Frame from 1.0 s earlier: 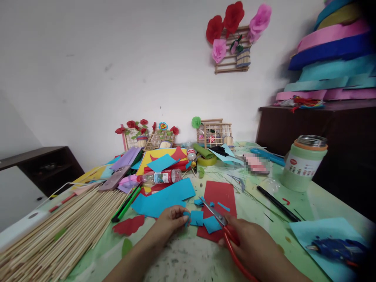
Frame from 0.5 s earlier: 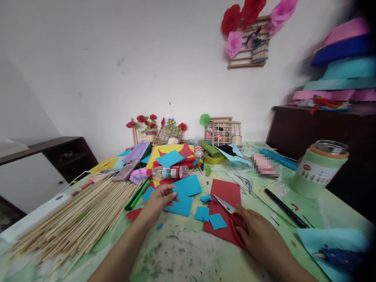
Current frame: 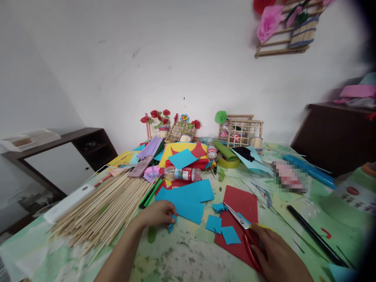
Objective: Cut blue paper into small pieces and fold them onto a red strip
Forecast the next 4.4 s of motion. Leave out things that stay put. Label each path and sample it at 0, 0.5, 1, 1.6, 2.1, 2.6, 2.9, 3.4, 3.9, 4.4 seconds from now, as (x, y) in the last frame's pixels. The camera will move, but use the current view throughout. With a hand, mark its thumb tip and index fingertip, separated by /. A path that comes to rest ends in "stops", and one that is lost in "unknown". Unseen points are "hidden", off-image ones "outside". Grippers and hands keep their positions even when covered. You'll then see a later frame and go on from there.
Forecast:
scissors with red and yellow handles: (247, 230) (255, 230) (258, 242) (240, 260) (238, 261) (238, 263) (238, 265) (243, 254) (267, 231) (263, 224)
tiny folded blue paper piece: (174, 219) (195, 208) (209, 222) (213, 227) (212, 228) (214, 229) (213, 229) (212, 229) (180, 212) (165, 222)
left hand: (177, 222)/(176, 218) (199, 209)/(197, 207) (215, 225)/(210, 221) (218, 230)/(216, 230) (218, 232)/(216, 233) (218, 234)/(217, 235) (218, 235)/(216, 234) (218, 231)/(214, 231) (186, 216)/(184, 219) (174, 209)/(170, 216)
right hand: (254, 242)/(249, 228) (258, 240)/(255, 218) (273, 241)/(244, 250) (246, 277)/(232, 237) outside/(230, 238) (247, 278)/(229, 239) (246, 280)/(229, 242) (246, 269)/(235, 240) (266, 235)/(265, 217) (270, 235)/(268, 219)

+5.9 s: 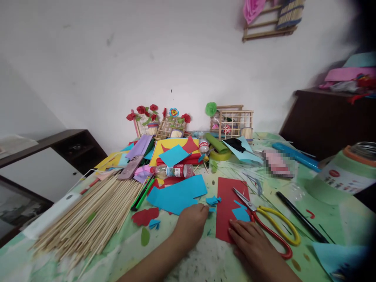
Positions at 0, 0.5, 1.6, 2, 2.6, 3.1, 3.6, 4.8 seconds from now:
scissors with red and yellow handles: (261, 217) (261, 217) (263, 208) (249, 236) (247, 248) (246, 254) (245, 252) (240, 252)
long blue paper sheet: (172, 201) (182, 203) (157, 183) (194, 216) (199, 219) (207, 228) (207, 229) (203, 236)
small blue paper square: (210, 209) (178, 184) stops
left hand: (203, 214)/(206, 210) (174, 196)/(179, 185) (160, 180)/(158, 180) (198, 204)/(195, 197) (202, 205)/(194, 207) (212, 213)/(209, 218) (214, 214)/(210, 219) (215, 221)/(211, 226)
right hand: (236, 246)/(226, 232) (242, 239)/(233, 224) (269, 218)/(269, 206) (250, 256)/(241, 229) (252, 280)/(237, 233) outside/(240, 246) (254, 273)/(236, 255) (246, 270)/(230, 257)

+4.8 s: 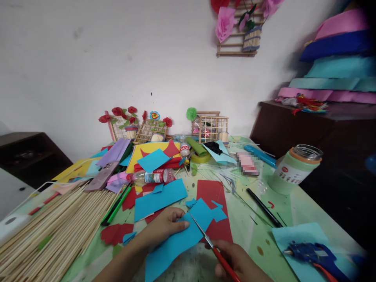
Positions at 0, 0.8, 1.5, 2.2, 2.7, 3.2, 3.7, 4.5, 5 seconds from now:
scissors with red and yellow handles: (214, 248) (240, 224) (220, 244) (219, 249) (214, 248) (214, 250) (237, 209) (241, 208) (241, 208)
long blue paper sheet: (177, 239) (208, 244) (196, 222) (193, 224) (186, 246) (184, 247) (168, 207) (165, 205) (165, 205)
medium blue paper square: hidden hidden hidden hidden (203, 220) (202, 219) (210, 236) (210, 233) (224, 204)
left hand: (191, 223)/(188, 229) (206, 242)/(204, 249) (194, 221)/(198, 223) (191, 219)/(191, 226) (193, 229)/(193, 238) (194, 231)/(192, 241) (169, 200)/(168, 197) (197, 246)/(197, 220) (188, 236)/(197, 229)
right hand: (215, 264)/(205, 255) (227, 227)/(227, 212) (219, 274)/(209, 233) (217, 275)/(214, 267) (217, 278)/(209, 260) (215, 278)/(211, 270) (239, 213)/(239, 200) (221, 237)/(213, 237) (216, 239)/(208, 227)

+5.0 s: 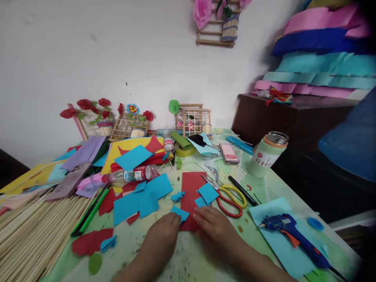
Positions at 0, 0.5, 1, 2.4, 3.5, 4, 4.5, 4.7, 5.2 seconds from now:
blue paper piece: (180, 215) (191, 228) (191, 231) (190, 226) (185, 227) (186, 227) (188, 223) (191, 228) (190, 226)
left hand: (174, 229)/(183, 220) (182, 239)/(191, 234) (189, 242)/(189, 247) (182, 225)/(180, 230) (191, 265)/(189, 230) (179, 242)/(183, 230) (179, 229)/(185, 228) (188, 235)/(191, 226) (184, 236)/(186, 226)
right hand: (201, 226)/(193, 217) (198, 237)/(201, 240) (199, 239)/(200, 242) (196, 219)/(199, 225) (189, 267)/(185, 220) (191, 258)/(191, 216) (192, 230)/(194, 225) (192, 225)/(197, 230) (197, 226)/(200, 233)

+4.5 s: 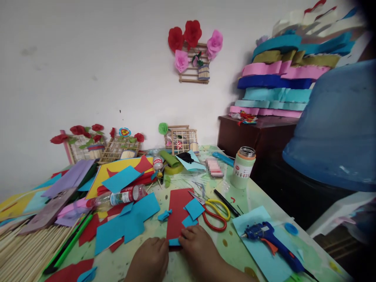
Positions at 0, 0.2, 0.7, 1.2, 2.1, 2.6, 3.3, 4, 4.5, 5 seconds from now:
blue paper piece: (174, 243) (177, 247) (175, 243) (174, 246) (179, 237) stops
left hand: (163, 248)/(170, 247) (170, 251)/(175, 243) (166, 251)/(170, 243) (166, 249)/(171, 242) (167, 246)/(173, 239) (174, 260)/(182, 248) (172, 267)/(184, 253) (173, 266)/(184, 254) (176, 265)/(185, 247) (178, 258)/(184, 255)
right hand: (177, 250)/(180, 243) (177, 244)/(182, 249) (181, 243)/(184, 250) (179, 247)/(180, 254) (186, 243)/(187, 251) (184, 246)/(187, 248) (184, 231)/(186, 235) stops

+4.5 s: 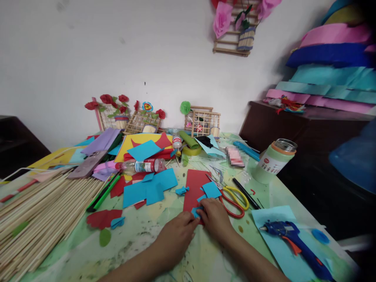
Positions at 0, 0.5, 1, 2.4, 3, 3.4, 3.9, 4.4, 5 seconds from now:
left hand: (192, 235)/(201, 222) (195, 230)/(200, 228) (194, 231)/(200, 226) (191, 221)/(192, 224) (188, 222)/(190, 223) (185, 230)/(192, 220) stops
right hand: (200, 210)/(200, 211) (200, 210)/(200, 210) (199, 210)/(199, 211) (199, 222)/(195, 220) (196, 222)/(194, 222) (195, 217)/(196, 220) (194, 211)/(196, 213) (192, 210)/(196, 210) (192, 210)/(195, 210)

